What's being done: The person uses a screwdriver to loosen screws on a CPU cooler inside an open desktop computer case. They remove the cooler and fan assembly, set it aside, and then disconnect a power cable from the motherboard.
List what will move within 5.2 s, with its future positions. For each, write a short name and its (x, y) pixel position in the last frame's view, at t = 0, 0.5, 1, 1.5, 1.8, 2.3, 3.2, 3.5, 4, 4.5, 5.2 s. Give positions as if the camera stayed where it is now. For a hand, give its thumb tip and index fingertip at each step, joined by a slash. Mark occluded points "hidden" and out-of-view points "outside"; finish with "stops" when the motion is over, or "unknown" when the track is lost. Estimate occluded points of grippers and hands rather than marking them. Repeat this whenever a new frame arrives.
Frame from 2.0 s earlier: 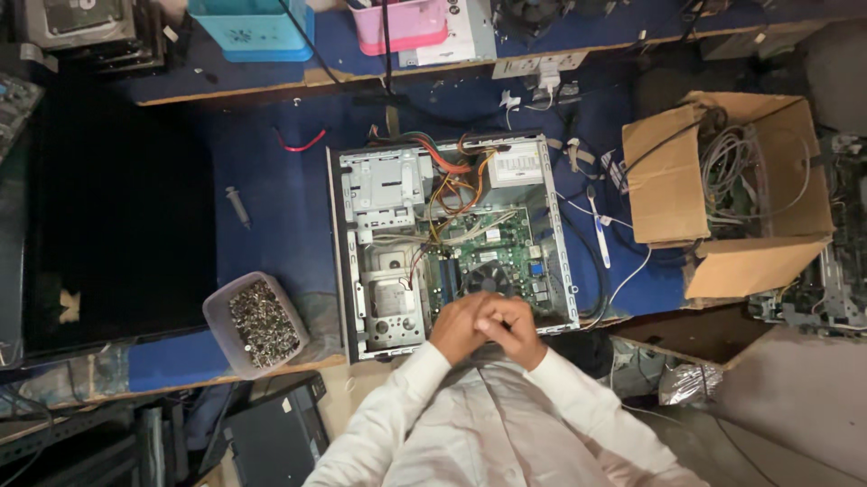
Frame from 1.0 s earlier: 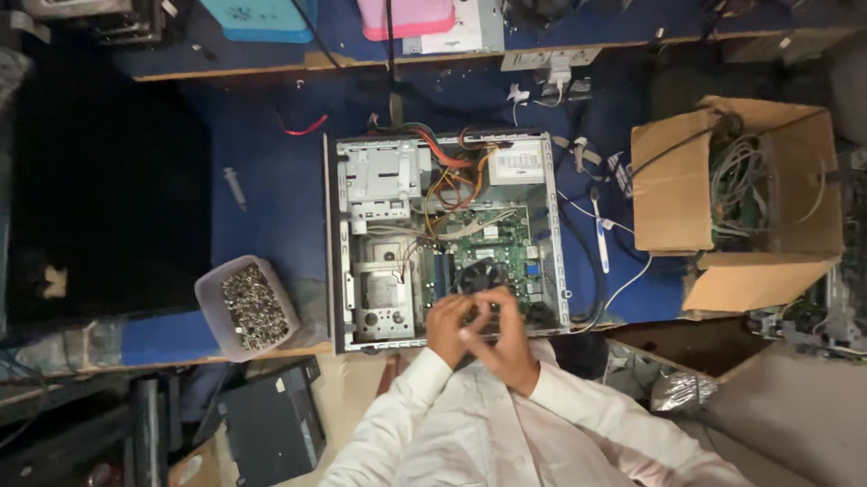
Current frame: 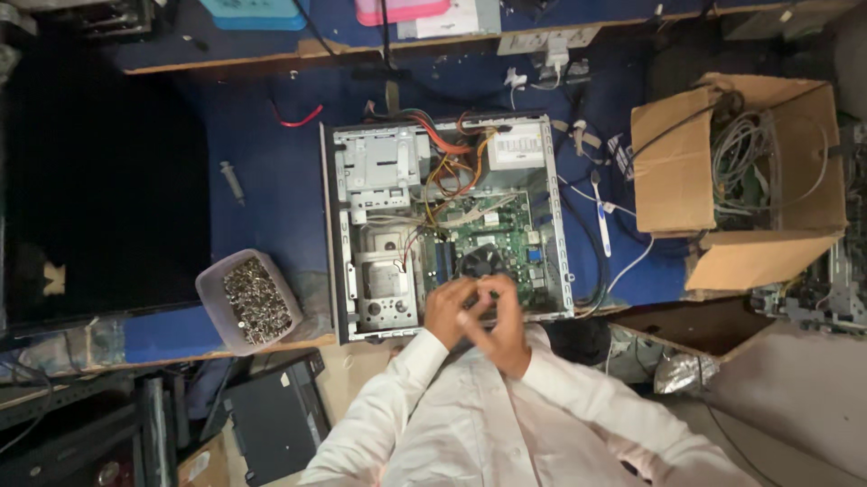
green-handled screwdriver: (471, 302) (476, 305) (480, 308) (475, 293) (473, 290) (470, 285) (482, 289) (476, 280) (484, 287) (486, 305) (381, 237)
left hand: (482, 301)/(478, 288) (489, 317)/(489, 302) (486, 310)/(485, 301) (493, 304)/(501, 286) (490, 304)/(490, 293) (488, 299)/(480, 288) (491, 298)/(489, 280) (494, 291)/(492, 279) (489, 294)/(490, 277) (488, 304)/(490, 288) (399, 248)/(413, 254)
right hand: (471, 310)/(480, 297) (463, 311)/(471, 303) (455, 308)/(463, 305) (453, 304)/(466, 307) (466, 299)/(477, 311) (463, 312)/(482, 322) (453, 312)/(483, 276) (452, 315)/(481, 270) (455, 319)/(487, 270) (459, 292)/(461, 288) (467, 300)/(468, 250)

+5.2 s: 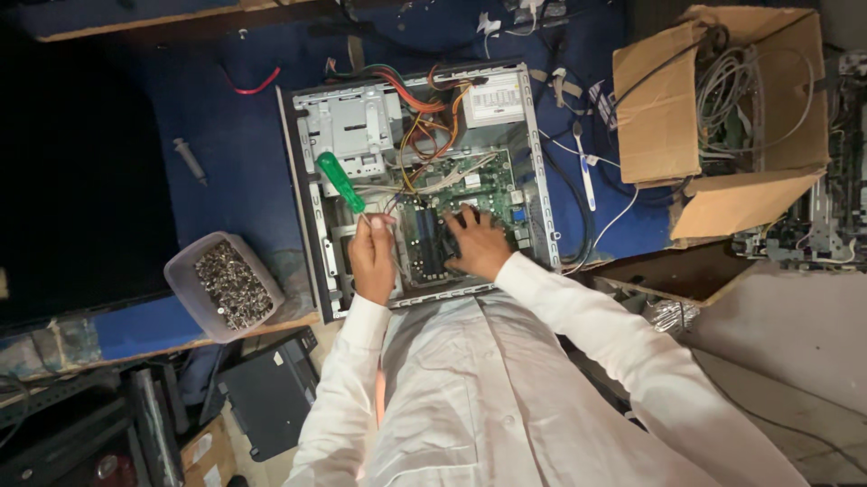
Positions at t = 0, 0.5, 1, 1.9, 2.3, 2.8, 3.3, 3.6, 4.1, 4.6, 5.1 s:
green-handled screwdriver: (358, 208) (389, 236) (390, 237) (394, 235) (400, 237) (402, 237) (402, 237) (401, 240) (403, 244) (404, 242) (419, 257)
CPU cooler with black fan and aluminium heatsink: (469, 234) (469, 235) (477, 229) (480, 210) (477, 215) (475, 228) stops
left hand: (379, 219)/(393, 224) (398, 247)/(407, 249) (398, 246)/(405, 250) (399, 245)/(405, 250) (403, 245)/(409, 249) (403, 244)/(410, 251) (404, 245)/(410, 251) (404, 248)/(410, 252) (405, 252)/(412, 258) (408, 249)/(409, 259) (419, 265)/(417, 273)
right hand: (453, 266)/(451, 215) (451, 258)/(450, 222) (456, 245)/(457, 207) (473, 236)/(453, 204) (470, 241)/(451, 207) (454, 250)/(462, 207) (456, 250)/(465, 216) (470, 281)/(451, 279) (473, 286)/(474, 282) stops

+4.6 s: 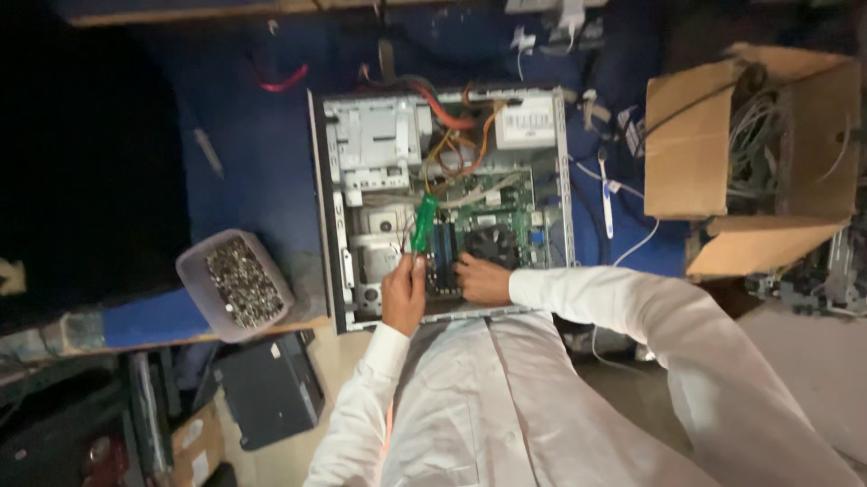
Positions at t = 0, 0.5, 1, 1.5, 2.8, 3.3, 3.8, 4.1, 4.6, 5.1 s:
green-handled screwdriver: (417, 252) (431, 268) (419, 266) (412, 265) (408, 252) (383, 281) (386, 282) (362, 291) (447, 354) (493, 367)
CPU cooler with black fan and aluminium heatsink: (490, 249) (490, 249) (492, 237) (491, 240) (519, 236) (518, 248) (525, 245) (535, 242) (502, 216) (507, 217)
left hand: (420, 260)/(421, 269) (430, 276)/(427, 284) (421, 271)/(423, 278) (417, 269)/(424, 274) (411, 265)/(420, 264) (359, 299)/(416, 287) (363, 293)/(417, 281) (331, 301)/(387, 290) (443, 432)/(458, 346) (535, 438)/(494, 355)
right hand: (471, 296)/(474, 289) (475, 297)/(478, 288) (470, 255)/(464, 205) (491, 259)/(462, 223) (563, 206)/(500, 200) (490, 269)/(498, 231) (488, 248)/(491, 217) (555, 209)/(503, 215) (554, 211)/(510, 201) (572, 213)/(526, 210)

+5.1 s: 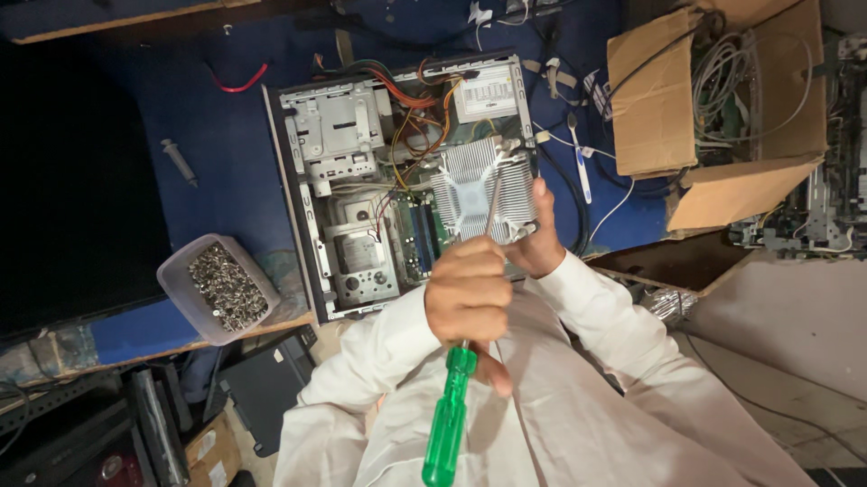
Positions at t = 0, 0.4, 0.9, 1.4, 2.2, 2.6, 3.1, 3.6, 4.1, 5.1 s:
green-handled screwdriver: (466, 335) (471, 362) (400, 306) (333, 305) (465, 385) (457, 368) (502, 380) (470, 380) (486, 383) (384, 202)
CPU cooler with black fan and aluminium heatsink: (482, 193) (499, 180) (520, 185) (548, 176) (547, 176) (514, 207) (518, 203) (541, 190) (533, 193) (473, 213)
left hand: (511, 399)/(467, 324) (504, 436)/(472, 351) (362, 330)/(422, 316) (282, 331)/(356, 314) (498, 473)/(464, 377) (498, 462)/(469, 359) (554, 458)/(505, 368) (515, 466)/(474, 367) (530, 470)/(489, 373) (403, 188)/(406, 195)
right hand: (545, 182)/(501, 184) (562, 163)/(498, 158) (547, 177)/(492, 178) (557, 165)/(498, 162) (556, 169)/(501, 165) (586, 185)/(498, 162) (573, 175)/(499, 168) (562, 176)/(510, 183) (593, 172)/(511, 164) (472, 249)/(470, 185)

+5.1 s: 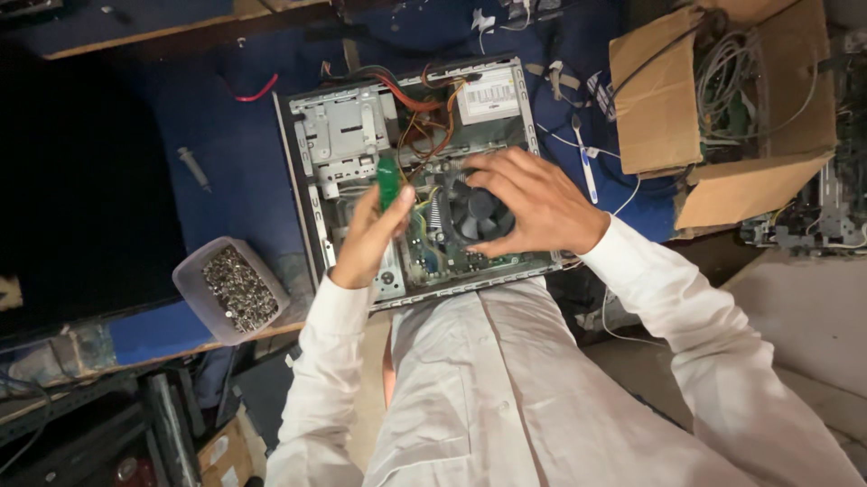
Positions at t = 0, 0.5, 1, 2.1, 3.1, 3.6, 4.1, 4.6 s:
green-handled screwdriver: (390, 203) (399, 204) (391, 159) (406, 168) (405, 178) stops
CPU cooler with black fan and aluminium heatsink: (477, 211) (453, 206) (476, 134) (469, 125) (455, 135) stops
left hand: (409, 188)/(412, 196) (427, 198)/(405, 185) (393, 150)/(399, 134) (419, 160)/(401, 150) (415, 165)/(400, 158) stops
right hand: (476, 247)/(474, 183) (469, 247)/(456, 190) (484, 194)/(543, 137) (494, 135)/(510, 135) (450, 199)/(481, 94) (455, 184)/(495, 98) (452, 182)/(488, 107) (447, 175)/(493, 140)

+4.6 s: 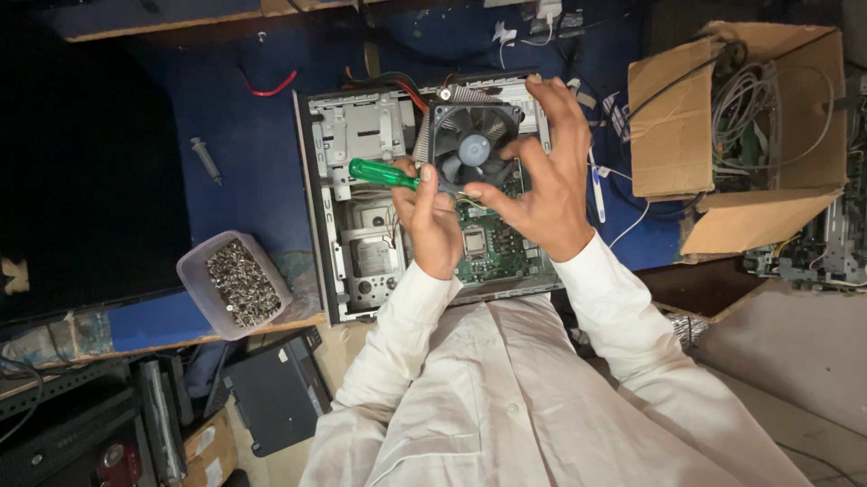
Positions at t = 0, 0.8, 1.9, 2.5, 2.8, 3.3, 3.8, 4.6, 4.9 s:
green-handled screwdriver: (415, 183) (416, 184) (417, 185) (416, 186) (418, 186) (417, 176) (419, 170) (427, 170) (428, 171)
CPU cooler with black fan and aluminium heatsink: (471, 145) (474, 147) (474, 149) (473, 150) (478, 154) (495, 144) (473, 174) (483, 177) (482, 180)
left hand: (424, 171)/(413, 168) (426, 172)/(415, 171) (427, 173)/(415, 172) (426, 173)/(413, 173) (431, 177)/(416, 173) (436, 162)/(432, 149) (432, 186)/(457, 159) (439, 185)/(471, 161) (443, 191)/(468, 164)
right hand: (463, 187)/(511, 155) (466, 202)/(526, 96) (467, 191)/(516, 145) (470, 220)/(570, 101) (511, 170)/(549, 90) (496, 185)/(523, 128) (472, 232)/(501, 165) (482, 220)/(511, 161) (486, 216)/(525, 166)

